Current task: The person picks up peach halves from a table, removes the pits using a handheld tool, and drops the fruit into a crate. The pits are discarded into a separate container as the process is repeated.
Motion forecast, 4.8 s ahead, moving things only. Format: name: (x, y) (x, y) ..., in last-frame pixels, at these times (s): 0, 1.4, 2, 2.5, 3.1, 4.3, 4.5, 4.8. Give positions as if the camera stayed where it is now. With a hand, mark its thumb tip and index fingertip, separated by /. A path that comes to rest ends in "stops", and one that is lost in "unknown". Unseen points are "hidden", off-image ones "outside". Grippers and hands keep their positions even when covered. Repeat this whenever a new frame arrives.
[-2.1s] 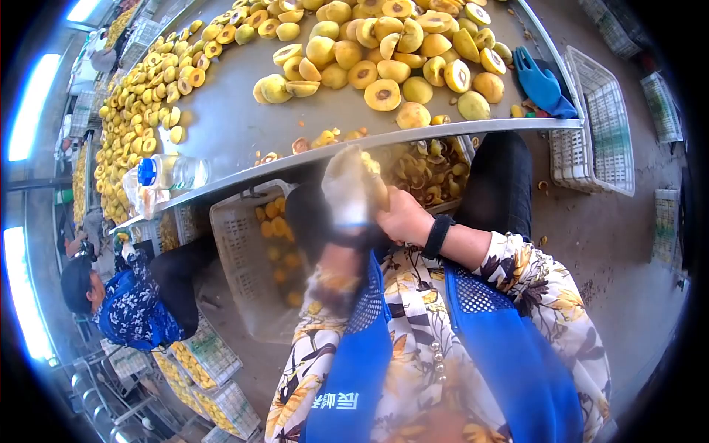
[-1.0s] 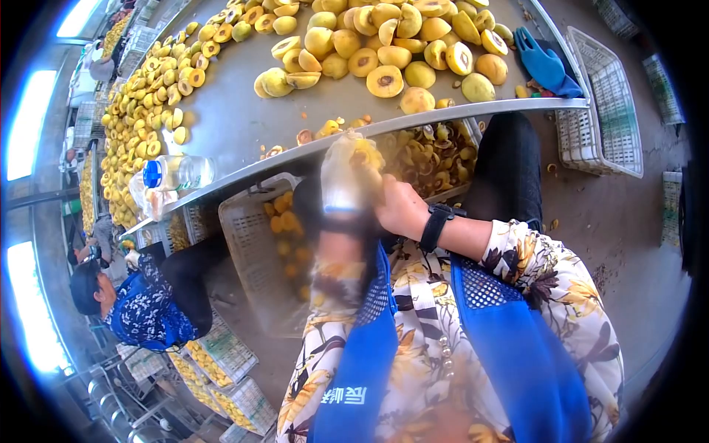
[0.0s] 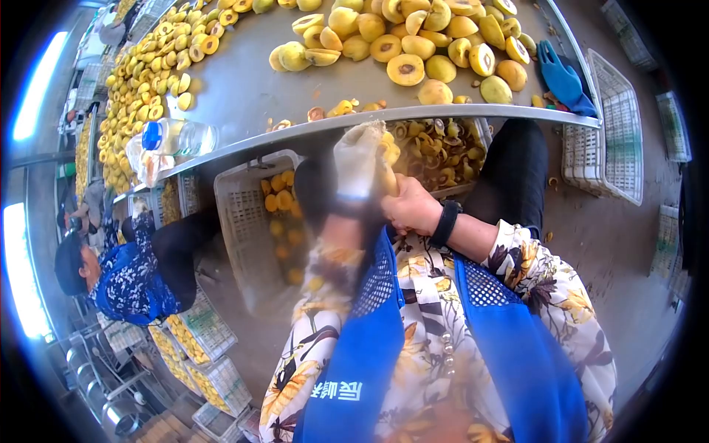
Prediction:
wooden-handled pitting tool: (390, 182) (403, 137) (403, 140) (430, 145) (474, 134) (416, 146) (410, 155) (410, 163)
yellow peach half: (388, 150) (374, 156) (389, 142) hidden hidden hidden hidden hidden
yellow peach half: (405, 70) (405, 70) (405, 70) (405, 70) hidden (397, 125) (399, 130) (403, 132)
left hand: (376, 126)/(381, 126) (376, 158)/(370, 142) (400, 147)/(400, 140) (247, 188)/(234, 191) (446, 69)/(422, 50) (391, 124)/(388, 113) (395, 121)/(392, 113) (402, 124)/(403, 113)
right hand: (383, 201)/(379, 193) (393, 161)/(403, 150) (406, 160)/(410, 146) (432, 160)/(441, 150) (465, 146)/(476, 133) (418, 173)/(429, 162) (416, 184)/(423, 168) (413, 185)/(413, 167)

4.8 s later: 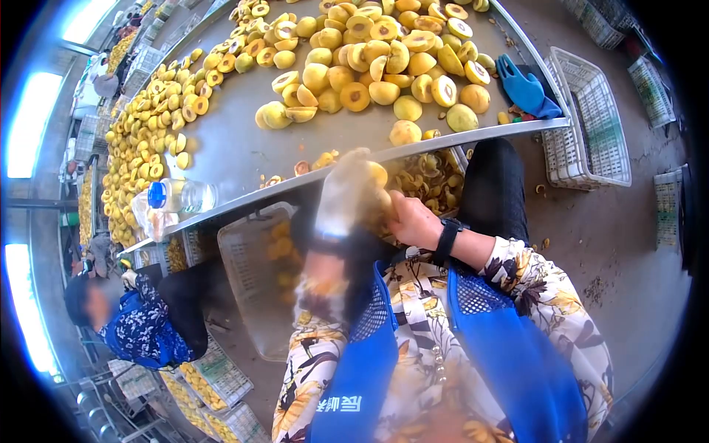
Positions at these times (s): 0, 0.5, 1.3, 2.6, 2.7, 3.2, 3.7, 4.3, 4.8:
wooden-handled pitting tool: (385, 202) (377, 210) (386, 206) (388, 186) (400, 176) (457, 166) (399, 182) (388, 195) (385, 207)
yellow peach half: (376, 175) (367, 179) (328, 185) hidden hidden hidden hidden hidden hidden
yellow peach half: (405, 134) (405, 134) (405, 134) (405, 134) (405, 134) (390, 148) (370, 166) (378, 171) (377, 177)
left hand: (369, 169)/(371, 158) (341, 158)/(360, 160) (292, 169)/(326, 165) (267, 240)/(257, 245) (293, 203)/(279, 200) (416, 122)/(395, 110) (347, 151)/(363, 146) (387, 161)/(378, 156) (354, 159)/(368, 156)
right hand: (390, 221)/(388, 205) (376, 230)/(365, 215) (379, 223)/(376, 218) (381, 203)/(383, 191) (392, 200)/(396, 185) (446, 180)/(454, 172) (396, 198)/(409, 187) (392, 215)/(399, 203) (384, 226)/(378, 220)

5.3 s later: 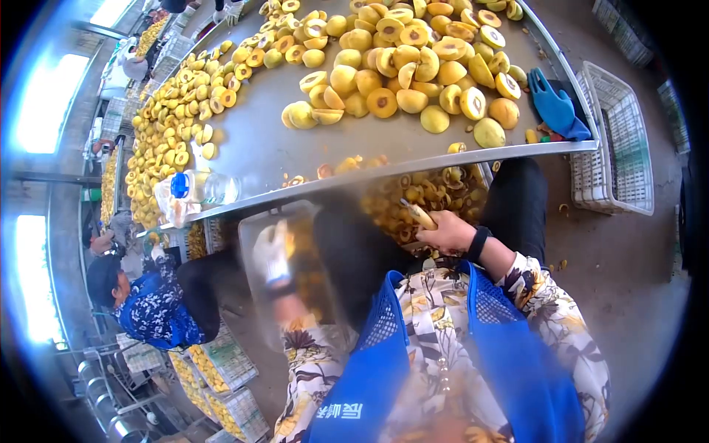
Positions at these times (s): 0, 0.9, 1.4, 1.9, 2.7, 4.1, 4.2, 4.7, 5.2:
wooden-handled pitting tool: (420, 215) (402, 164) (399, 183) (384, 223) (407, 196) (393, 223) (393, 224) (391, 227) (386, 233)
yellow peach half: (327, 115) (368, 171) (381, 183) (373, 189) (373, 192) (388, 194) (390, 194) (388, 198) (370, 195)
left hand: (272, 217)/(281, 222) (367, 181)/(349, 149) (362, 176)/(377, 167) (368, 176)/(370, 169) (377, 185)/(368, 174) (374, 175)/(379, 172) (375, 175)/(381, 174) (380, 179)/(384, 177) (351, 180)/(366, 179)
right hand: (416, 235)/(420, 235) (384, 178)/(391, 151) (387, 193)/(391, 171) (381, 226)/(386, 218) (407, 215)/(412, 200) (390, 240)/(388, 227) (390, 243)/(386, 228) (383, 251)/(380, 241) (380, 248)/(378, 242)

